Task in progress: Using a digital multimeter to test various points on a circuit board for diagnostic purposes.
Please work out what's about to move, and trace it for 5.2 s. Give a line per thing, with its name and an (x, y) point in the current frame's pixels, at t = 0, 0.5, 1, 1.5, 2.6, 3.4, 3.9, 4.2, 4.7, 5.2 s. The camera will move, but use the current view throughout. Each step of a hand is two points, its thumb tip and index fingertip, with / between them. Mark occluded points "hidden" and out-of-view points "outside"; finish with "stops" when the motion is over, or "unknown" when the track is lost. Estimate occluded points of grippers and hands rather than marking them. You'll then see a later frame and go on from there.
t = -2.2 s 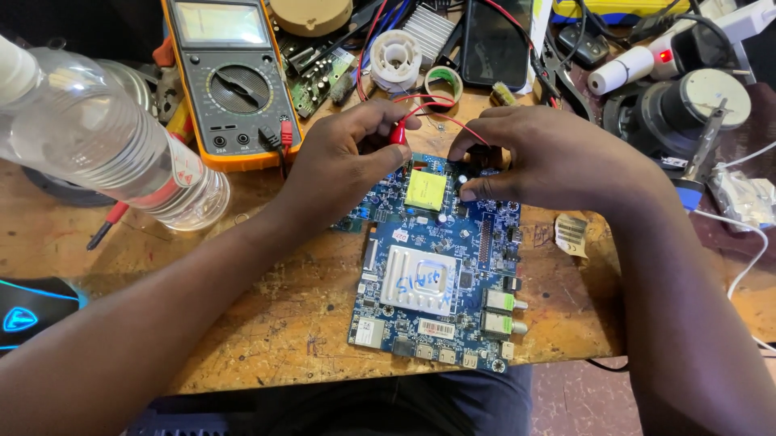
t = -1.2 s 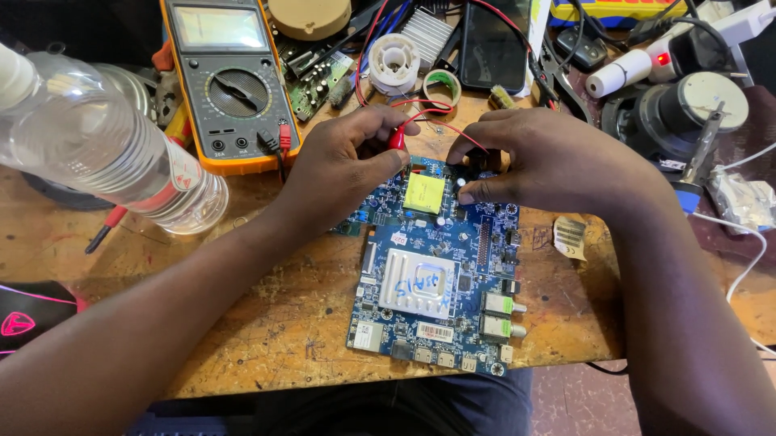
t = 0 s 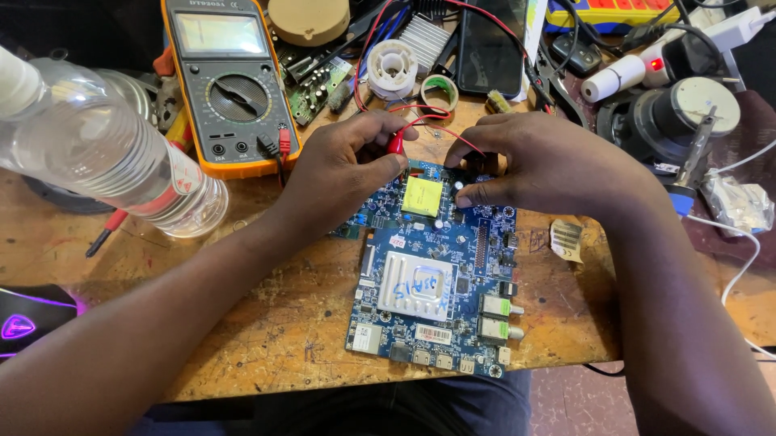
blue circuit board: (429, 266) (429, 266) (429, 266) (429, 266) (469, 207) (472, 187) (476, 191) (482, 193) (480, 222) (542, 121)
red alligator clip test lead: (395, 145) (396, 146) (395, 145) (397, 144) (344, 79) (416, 144) stops
black alligator clip test lead: (474, 165) (474, 165) (474, 164) (474, 165) (510, 117) (520, 99) (526, 99) (528, 99) (522, 113) hidden
left hand: (404, 158)/(416, 136) (403, 159)/(414, 141) (403, 159)/(413, 141) (403, 159)/(414, 137) (362, 94)/(375, 84) (412, 193)/(394, 207) (423, 197)/(414, 204) (372, 120)/(386, 115) (401, 157)/(410, 101) (354, 90)/(309, 79)
right hand: (458, 202)/(450, 168) (458, 203)/(449, 167) (457, 203)/(450, 167) (457, 204)/(452, 166) (496, 147)/(494, 103) (504, 127)/(509, 87) (507, 126)/(511, 82) (508, 129)/(511, 88) (511, 148)/(503, 103) (488, 121)/(462, 94)

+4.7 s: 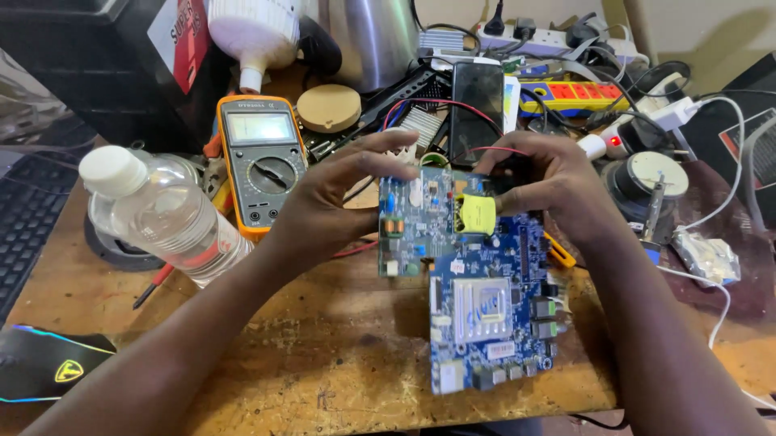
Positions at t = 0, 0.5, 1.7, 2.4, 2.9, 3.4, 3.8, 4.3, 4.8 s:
blue circuit board: (473, 272) (516, 191) (449, 327) (458, 329) (458, 326) (460, 328) (463, 328) (463, 328) (467, 308)
black alligator clip test lead: (502, 184) hidden (462, 210) (478, 218) (469, 207) (469, 219) (477, 219) (477, 217) (484, 203)
left hand: (406, 220)/(411, 179) (369, 171)/(335, 164) (390, 218)/(409, 217) (369, 195)/(368, 193) (400, 234)/(394, 233) (365, 210)/(366, 206) (395, 222)/(420, 210) (407, 233)/(401, 232) (357, 190)/(364, 186)
right hand: (496, 212)/(486, 176) (475, 191)/(453, 169) (442, 219)/(436, 201) (470, 232)/(458, 228) (448, 218)/(442, 213) (455, 241)/(446, 221) (464, 240)/(453, 225) (467, 238)/(454, 224) (472, 222)/(464, 206)

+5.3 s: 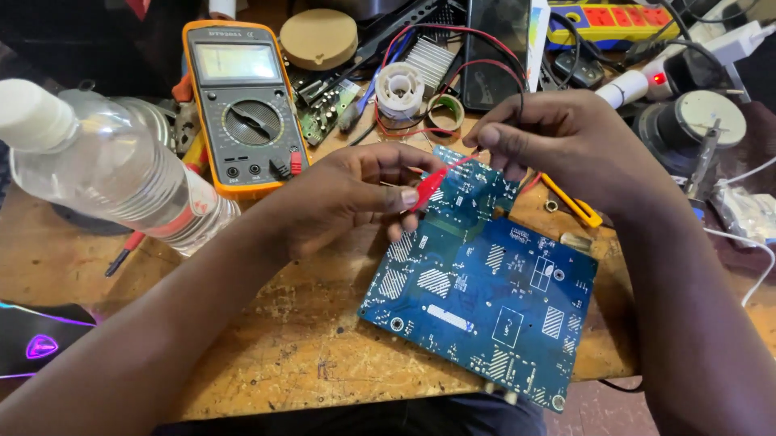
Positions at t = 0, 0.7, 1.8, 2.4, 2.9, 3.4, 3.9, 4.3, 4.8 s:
red alligator clip test lead: (428, 188) (415, 188) (413, 180) (414, 180) (413, 182) (409, 185) (408, 191) (408, 191) (414, 193)
black alligator clip test lead: (509, 125) (473, 182) (468, 177) (466, 178) (466, 180) (464, 182) (465, 191) stops
left hand: (414, 201)/(442, 172) (436, 202)/(429, 195) (433, 202)/(426, 198) (432, 202)/(426, 199) (432, 202)/(424, 200) (428, 206)/(424, 200) (432, 210)/(426, 207) (431, 208)/(426, 208) (436, 212)/(430, 204)
right hand: (484, 135)/(473, 146) (472, 193)/(461, 181) (468, 185)/(459, 176) (469, 186)/(459, 177) (470, 188)/(460, 178) (468, 190)/(462, 178) (468, 201)/(459, 190) (467, 199)/(460, 190) (471, 205)/(464, 200)

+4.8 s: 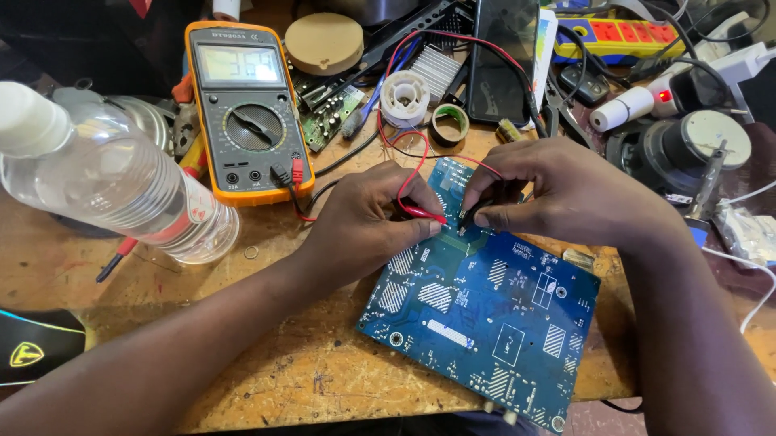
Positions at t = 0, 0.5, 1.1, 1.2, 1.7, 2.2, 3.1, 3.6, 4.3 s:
red alligator clip test lead: (423, 213) (427, 217) (429, 219) (429, 219) (436, 222) (437, 225) (417, 204) (418, 204) (404, 192)
left hand: (440, 226)/(434, 217) (443, 231)/(439, 223) (444, 232)/(439, 225) (443, 232)/(438, 224) (450, 236)/(448, 228) (453, 239)/(451, 230) (438, 219)/(432, 216) (436, 218)/(435, 213) (427, 207)/(421, 203)
right hand: (475, 220)/(468, 214) (477, 217)/(468, 210) (479, 217)/(470, 210) (479, 217)/(468, 211) (479, 216)/(468, 210) (478, 218)/(470, 211) (478, 217)/(469, 208) (473, 217)/(465, 203) (470, 209)/(462, 194)

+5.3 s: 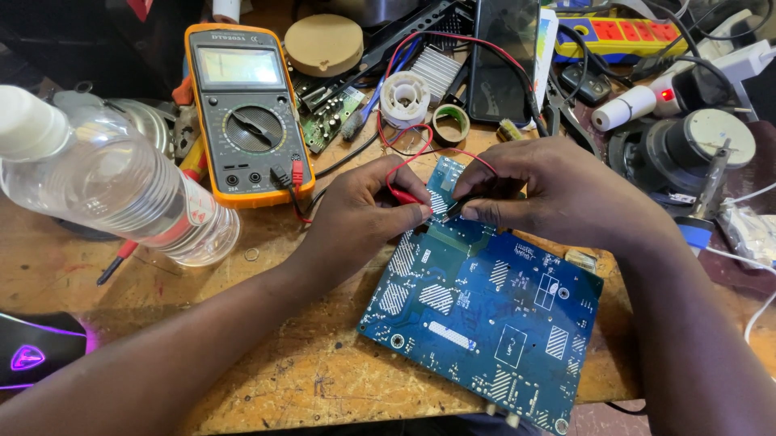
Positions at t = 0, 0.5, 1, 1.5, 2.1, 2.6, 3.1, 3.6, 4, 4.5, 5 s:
red alligator clip test lead: (406, 197) (404, 197) (387, 187) (389, 185) (390, 185) (413, 221) (419, 224) (421, 224) (421, 224) (421, 223) (414, 218)
black alligator clip test lead: (462, 203) (462, 207) (451, 207) (449, 205) (447, 187) (444, 195) (439, 198) (440, 201) (441, 201) (440, 202) (479, 158)
left hand: (427, 212)/(422, 208) (427, 214)/(420, 209) (409, 208)/(406, 201) (412, 205)/(408, 199) (414, 207)/(406, 195) (409, 232)/(403, 222) (410, 229)/(398, 227) (415, 230)/(403, 229) (418, 229)/(402, 228) (415, 229)/(404, 228) (415, 219)/(401, 209)
right hand: (465, 217)/(457, 200) (466, 216)/(458, 201) (454, 219)/(444, 204) (452, 216)/(443, 203) (449, 196)/(449, 183) (448, 207)/(434, 187) (448, 212)/(430, 191) (452, 213)/(431, 196) (451, 214)/(430, 197) (452, 213)/(431, 197) (487, 166)/(477, 144)

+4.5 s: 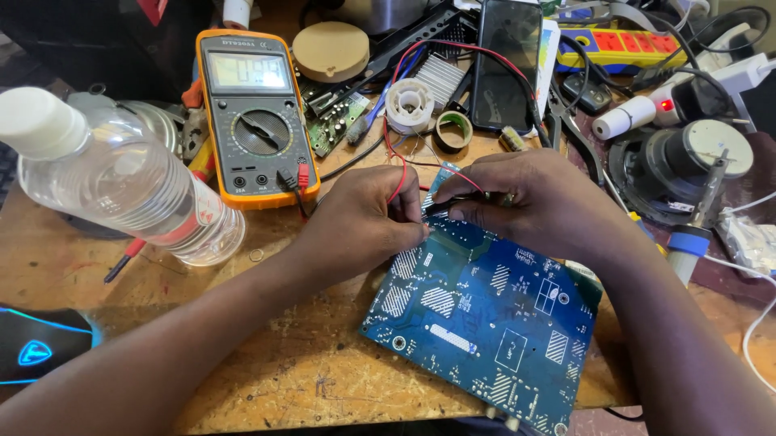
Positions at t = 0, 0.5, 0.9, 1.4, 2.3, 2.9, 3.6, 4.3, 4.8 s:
blue circuit board: (481, 293) (481, 293) (481, 293) (481, 293) (468, 299) (493, 270) stops
red alligator clip test lead: (424, 226) (417, 221) (403, 200) (414, 200) (407, 175) (399, 183) (405, 171) stops
black alligator clip test lead: (444, 206) (482, 164) (506, 142) (517, 137) (482, 180) (508, 135) (481, 150) (455, 158) (455, 159)
left hand: (418, 233)/(408, 231) (418, 223)/(405, 212) (402, 211)/(406, 202) (412, 191)/(418, 197) (423, 197)/(428, 162) (413, 193)/(412, 167) (397, 175)/(397, 180) (413, 176)/(423, 175) (415, 169)/(424, 162)
right hand: (455, 217)/(435, 201) (490, 172)/(480, 151) (511, 141)/(504, 130) (505, 145)/(519, 144) (487, 189)/(466, 170) (527, 105)/(505, 111) (468, 169)/(461, 155) (463, 167)/(449, 142) (464, 168)/(448, 149)

